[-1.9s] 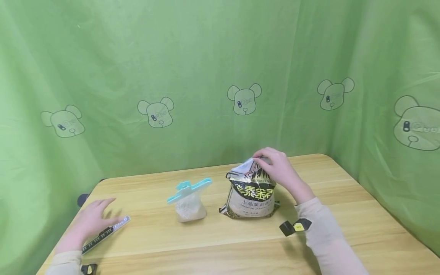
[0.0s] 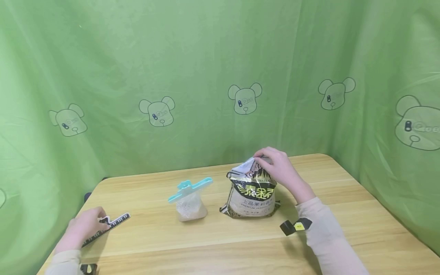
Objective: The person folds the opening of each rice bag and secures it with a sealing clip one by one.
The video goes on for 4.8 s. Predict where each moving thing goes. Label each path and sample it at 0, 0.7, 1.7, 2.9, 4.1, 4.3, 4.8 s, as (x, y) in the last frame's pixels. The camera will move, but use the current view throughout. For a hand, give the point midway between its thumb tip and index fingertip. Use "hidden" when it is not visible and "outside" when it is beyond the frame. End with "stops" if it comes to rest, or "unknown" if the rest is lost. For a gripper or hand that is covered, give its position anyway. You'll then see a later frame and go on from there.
white sealing clip with black pattern: (107, 227) (105, 222) (106, 196) (128, 184) (165, 159) (174, 155) (194, 150)
left hand: (121, 220) (118, 215) (120, 193) (140, 183) (179, 157) (187, 155) (206, 150)

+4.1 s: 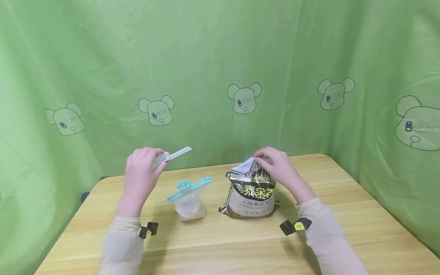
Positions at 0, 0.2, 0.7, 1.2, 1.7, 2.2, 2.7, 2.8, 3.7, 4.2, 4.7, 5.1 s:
white sealing clip with black pattern: (164, 158) (173, 154) (193, 150) (203, 149) (213, 154) (218, 160) (224, 163) (224, 163) (226, 167) stops
left hand: (178, 157) (186, 154) (205, 150) (214, 150) (224, 155) (230, 162) (234, 166) (235, 166) (237, 170) stops

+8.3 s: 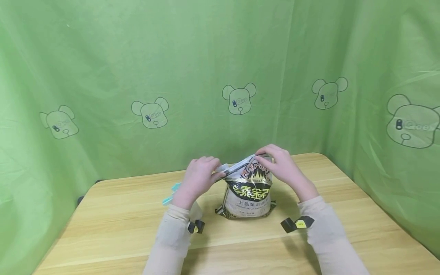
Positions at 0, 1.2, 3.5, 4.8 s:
white sealing clip with black pattern: (225, 169) (230, 167) (234, 166) (239, 165)
left hand: (233, 171) (237, 170) (238, 169) (244, 166)

